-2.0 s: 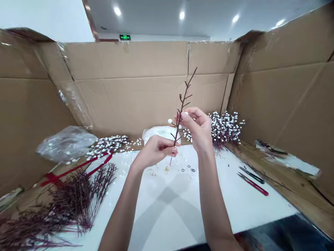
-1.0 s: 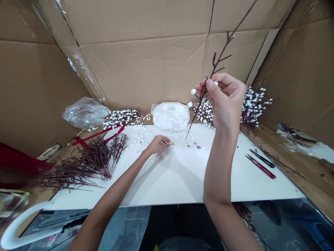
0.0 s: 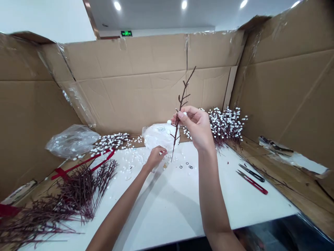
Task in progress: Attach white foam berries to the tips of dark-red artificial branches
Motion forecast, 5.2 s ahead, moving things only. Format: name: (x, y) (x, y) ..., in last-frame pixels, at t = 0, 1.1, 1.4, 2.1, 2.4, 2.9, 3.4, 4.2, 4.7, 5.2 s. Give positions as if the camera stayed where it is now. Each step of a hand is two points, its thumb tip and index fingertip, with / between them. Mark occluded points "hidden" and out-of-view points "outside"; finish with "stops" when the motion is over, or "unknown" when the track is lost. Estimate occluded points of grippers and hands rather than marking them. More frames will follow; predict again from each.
dark-red artificial branch: (180, 112) (172, 119) (171, 121) (171, 119) (171, 118) (169, 119) (168, 122) stops
left hand: (167, 152)/(168, 153) (164, 117)/(165, 118) (165, 120)/(167, 119) (168, 121)/(168, 119) (168, 122)/(168, 119) (165, 119)/(164, 117) (163, 119)/(163, 117) (165, 121)/(165, 120) (166, 122)/(167, 120) (152, 118)/(156, 117)
right hand: (177, 111)/(180, 115) (171, 123)/(170, 123) (171, 125)/(171, 126) (172, 123)/(168, 125) (171, 123)/(168, 125) (166, 122)/(168, 122) (166, 121)/(168, 124) (170, 125)/(168, 127) (171, 125)/(168, 126) (166, 122)/(167, 124)

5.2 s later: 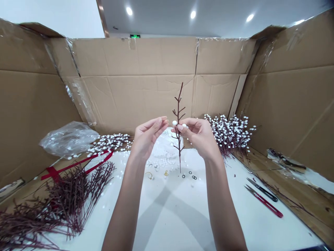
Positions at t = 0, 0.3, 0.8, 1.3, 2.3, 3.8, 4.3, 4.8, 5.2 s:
dark-red artificial branch: (178, 127) (183, 123) (185, 121) (198, 123) (197, 121) (193, 122) (193, 119) (196, 116) (202, 118)
white foam berry: (174, 123) (181, 117) (180, 114) (193, 119) (192, 126) hidden (187, 123) (192, 113) hidden
white foam berry: hidden hidden hidden hidden hidden (185, 120) (187, 114) (195, 103) (205, 122)
left hand: (160, 121)/(164, 120) (176, 167)/(184, 164) (187, 154)/(184, 157) (193, 156)/(189, 160) (179, 142)/(177, 140) (184, 121)/(181, 120) (186, 137)/(181, 118) (191, 147)/(189, 151) (194, 152)/(194, 154)
right hand: (177, 126)/(176, 129) (182, 121)/(182, 122) (200, 111)/(197, 107) (199, 111)/(199, 116) (193, 118)/(195, 124) (188, 121)/(189, 127) (189, 116)/(190, 119) (201, 116)/(201, 109) (209, 112)/(206, 107)

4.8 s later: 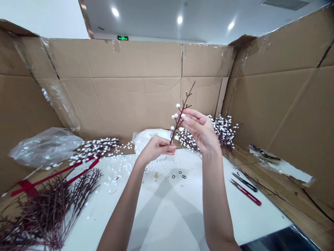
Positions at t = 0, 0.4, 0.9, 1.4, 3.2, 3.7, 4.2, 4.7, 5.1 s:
dark-red artificial branch: (180, 119) (186, 121) (184, 121) (193, 121) (190, 123) (182, 129) (176, 132) (173, 131) (172, 130)
white foam berry: (178, 106) (189, 124) (189, 125) (202, 115) (199, 116) (188, 120) (182, 125) (178, 127) (179, 128)
white foam berry: hidden hidden hidden hidden hidden (164, 129) (162, 122) stops
left hand: (177, 149)/(175, 153) (180, 153)/(181, 155) (181, 156)/(183, 157) (171, 155)/(172, 153) unknown
right hand: (183, 119)/(184, 112) (190, 114)/(188, 110) (186, 113)/(187, 116) (193, 110)/(193, 115) (190, 111)/(191, 115) (178, 117)/(180, 121) (171, 122)/(175, 127) (169, 127)/(168, 129) (171, 128)/(168, 131)

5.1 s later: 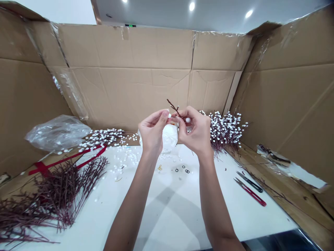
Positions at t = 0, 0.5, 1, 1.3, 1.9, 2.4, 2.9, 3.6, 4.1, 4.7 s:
dark-red artificial branch: (181, 122) (180, 121) (179, 121) (171, 125) (159, 131) (159, 132) (161, 140) (163, 138) (167, 139) (165, 144)
white foam berry: (188, 120) (187, 119) (185, 119) (177, 119) (167, 123) (166, 123) (166, 125) (167, 124) (171, 125) (168, 128)
white foam berry: (169, 115) (169, 115) (169, 115) (161, 116) (154, 116) (151, 121) (152, 121) (152, 122) (155, 125) (153, 130)
white foam berry: hidden hidden hidden (161, 111) (149, 112) (145, 111) (150, 115) (156, 118) (158, 121) (156, 126)
left hand: (169, 111)/(167, 111) (168, 112)/(166, 112) (167, 111)/(167, 111) (160, 111)/(162, 112) (148, 110)/(151, 112) (144, 109)/(147, 112) (152, 116)/(153, 114) (155, 121)/(156, 118) (156, 122)/(157, 120) (155, 127)/(155, 125)
right hand: (179, 120)/(176, 123) (178, 117)/(175, 121) (175, 117)/(172, 120) (167, 118)/(165, 123) (154, 122)/(156, 123) (153, 123)/(153, 126) (156, 127)/(155, 131) (160, 128)/(160, 132) (162, 129)/(163, 133) (161, 134)/(162, 138)

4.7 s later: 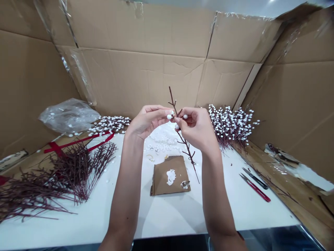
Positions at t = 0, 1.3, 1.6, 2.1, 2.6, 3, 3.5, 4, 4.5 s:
dark-red artificial branch: (181, 132) (191, 127) (190, 126) (189, 125) (196, 116) (190, 116) (197, 126) (211, 116) (208, 116)
white foam berry: (185, 116) (195, 114) (196, 113) (195, 113) (211, 106) (201, 105) hidden hidden hidden
white foam berry: (169, 116) (179, 115) (180, 114) (180, 111) (201, 94) (191, 93) hidden hidden hidden
white foam berry: (172, 113) (182, 110) (183, 110) (184, 108) (203, 96) (195, 95) hidden hidden hidden
left hand: (172, 114)/(172, 112) (183, 112)/(182, 111) (184, 111)/(183, 111) (181, 108)/(183, 108) (194, 144)/(190, 139) (192, 146)/(191, 137) (189, 161)/(200, 151) (191, 160)/(203, 143) (160, 150)/(161, 149)
right hand: (177, 122)/(178, 126) (188, 118)/(187, 123) (189, 117)/(187, 121) (186, 114)/(185, 119) (200, 101)/(202, 104) (215, 100)/(211, 88) (210, 104)/(206, 105) (217, 94)/(207, 95) (213, 98)/(212, 97)

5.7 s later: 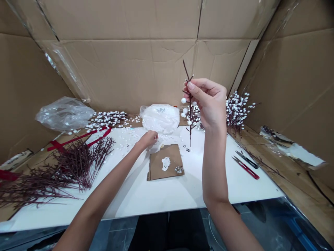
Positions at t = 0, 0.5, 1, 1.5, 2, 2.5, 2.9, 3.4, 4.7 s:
dark-red artificial branch: (190, 105) (189, 106) (186, 105) (181, 100) (178, 100) (178, 100) (176, 110) (178, 108) (160, 119)
white foam berry: hidden hidden (163, 123) (166, 88) (168, 89) (168, 89) (166, 89) (169, 90) (156, 92)
white foam berry: hidden hidden hidden (161, 83) (165, 84) (164, 84) (161, 84) (166, 86) (154, 87)
left hand: (154, 141)/(157, 141) (159, 140)/(161, 142) (165, 124)/(165, 125) (163, 85)/(163, 84) (168, 87)/(166, 86) (168, 88)/(165, 86) (164, 87)/(162, 86) (170, 89)/(166, 87) (157, 89)/(157, 86)
right hand: (188, 84)/(188, 86) (184, 85)/(185, 87) (181, 86)/(182, 88) (176, 91)/(177, 95) (176, 96)/(173, 97) (174, 93)/(171, 94) (171, 93)/(172, 94) (175, 95)/(172, 95) (156, 100)/(155, 102)

